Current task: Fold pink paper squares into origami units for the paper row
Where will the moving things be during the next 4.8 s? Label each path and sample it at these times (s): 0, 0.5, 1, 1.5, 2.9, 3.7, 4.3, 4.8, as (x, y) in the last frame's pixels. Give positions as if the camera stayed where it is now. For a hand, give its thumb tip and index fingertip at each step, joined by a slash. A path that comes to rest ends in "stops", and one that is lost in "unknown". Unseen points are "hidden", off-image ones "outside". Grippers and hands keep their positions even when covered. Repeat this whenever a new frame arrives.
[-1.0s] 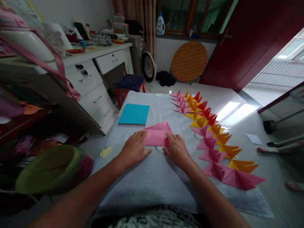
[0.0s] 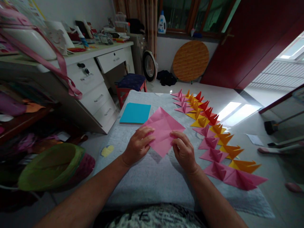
left hand: (150, 140)/(155, 140) (154, 136)/(155, 126) (152, 140)/(157, 140) (148, 139)/(152, 141) (147, 139)/(146, 141) (146, 137)/(145, 139) (169, 168)/(165, 144) (166, 168)/(160, 143)
right hand: (176, 141)/(170, 145) (169, 143)/(166, 146) (166, 144)/(163, 144) (165, 150)/(161, 149) (167, 139)/(169, 145) (169, 139)/(170, 142) stops

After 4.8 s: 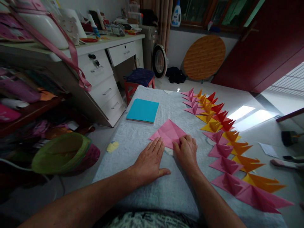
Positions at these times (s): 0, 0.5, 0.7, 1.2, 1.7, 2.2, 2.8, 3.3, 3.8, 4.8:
pink paper square: (170, 134) (169, 134) (169, 134) (169, 134) (169, 134) (169, 134) (170, 134) (171, 135) (172, 136) (176, 131)
left hand: (171, 172)/(166, 144) (165, 171)/(161, 142) (161, 167)/(156, 141) (161, 162)/(159, 140) (169, 167)/(167, 146) (169, 168)/(169, 147) (163, 160)/(161, 146) (161, 160)/(159, 146) (160, 154)/(159, 144) (163, 143)/(165, 144)
right hand: (176, 141)/(177, 144) (176, 141)/(177, 144) (175, 141)/(177, 144) (175, 142)/(177, 144) (179, 141)/(180, 144) (176, 145)/(172, 144) (166, 154)/(164, 147) (176, 162)/(174, 151) (182, 150)/(185, 146) (190, 148)/(186, 145)

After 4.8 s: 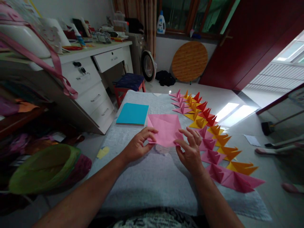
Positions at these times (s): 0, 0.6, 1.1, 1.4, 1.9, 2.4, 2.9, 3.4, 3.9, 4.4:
pink paper square: (164, 130) (163, 136) (162, 134) stops
left hand: (153, 143)/(154, 143) (149, 145)/(150, 147) (145, 142)/(146, 145) (147, 141)/(146, 143) (147, 141)/(149, 141) (165, 165)/(164, 148) (166, 170)/(161, 146) (162, 171)/(158, 145) (149, 163)/(147, 143) (144, 146)/(145, 141)
right hand: (178, 144)/(174, 142) (164, 152)/(161, 154) (167, 144)/(167, 147) (168, 141)/(170, 145) (169, 141)/(170, 137) (170, 140)/(171, 135) stops

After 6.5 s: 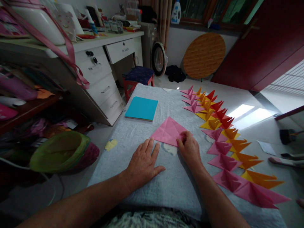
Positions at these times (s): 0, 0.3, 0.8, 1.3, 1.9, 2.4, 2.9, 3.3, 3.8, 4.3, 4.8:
left hand: (163, 168)/(158, 145) (164, 167)/(160, 145) (163, 167)/(159, 145) (161, 159)/(152, 146) (167, 163)/(165, 143) (167, 163)/(165, 145) (164, 163)/(161, 143) (154, 153)/(147, 136) (161, 158)/(162, 143) (160, 159)/(160, 143) (157, 151)/(160, 140)
right hand: (180, 139)/(180, 135) (180, 138)/(180, 135) (180, 139)/(180, 135) (180, 139)/(180, 135) (181, 139)/(184, 131) (180, 139)/(178, 136) (167, 146)/(163, 145) (168, 147)/(163, 144) (163, 151)/(162, 144) (182, 159)/(181, 150) (179, 145)/(181, 140)

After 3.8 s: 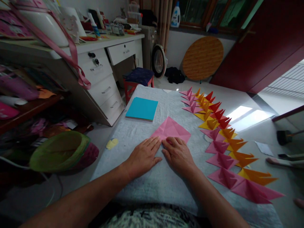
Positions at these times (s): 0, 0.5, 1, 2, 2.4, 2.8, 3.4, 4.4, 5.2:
left hand: (161, 156)/(162, 142) (160, 158)/(160, 143) (157, 150)/(160, 139) (150, 140)/(158, 139) (153, 142)/(154, 145) (149, 140)/(151, 142) (153, 139)/(152, 142) (166, 157)/(169, 148) (167, 163)/(169, 148)
right hand: (163, 150)/(161, 143) (181, 158)/(180, 149) (179, 144)/(180, 140) (178, 147)/(174, 150) (169, 151)/(167, 153) (170, 149)/(168, 152) (173, 144)/(175, 136) (175, 144)/(177, 134) (177, 143)/(179, 134)

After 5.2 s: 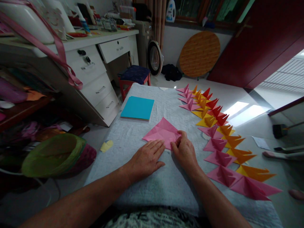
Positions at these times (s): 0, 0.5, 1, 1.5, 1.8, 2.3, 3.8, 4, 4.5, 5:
left hand: (164, 163)/(166, 148) (164, 163)/(166, 147) (164, 163)/(166, 148) (164, 162)/(166, 148) (164, 162)/(165, 147) (161, 157)/(165, 147) (141, 136)/(141, 137) (143, 137)/(143, 137) stops
right hand: (174, 142)/(176, 133) (174, 143)/(176, 133) (174, 143)/(175, 134) (173, 142)/(175, 135) (174, 142)/(175, 135) (166, 148)/(159, 145) (147, 160)/(146, 143) (147, 159)/(146, 143) (150, 161)/(151, 146) (172, 167)/(171, 153)

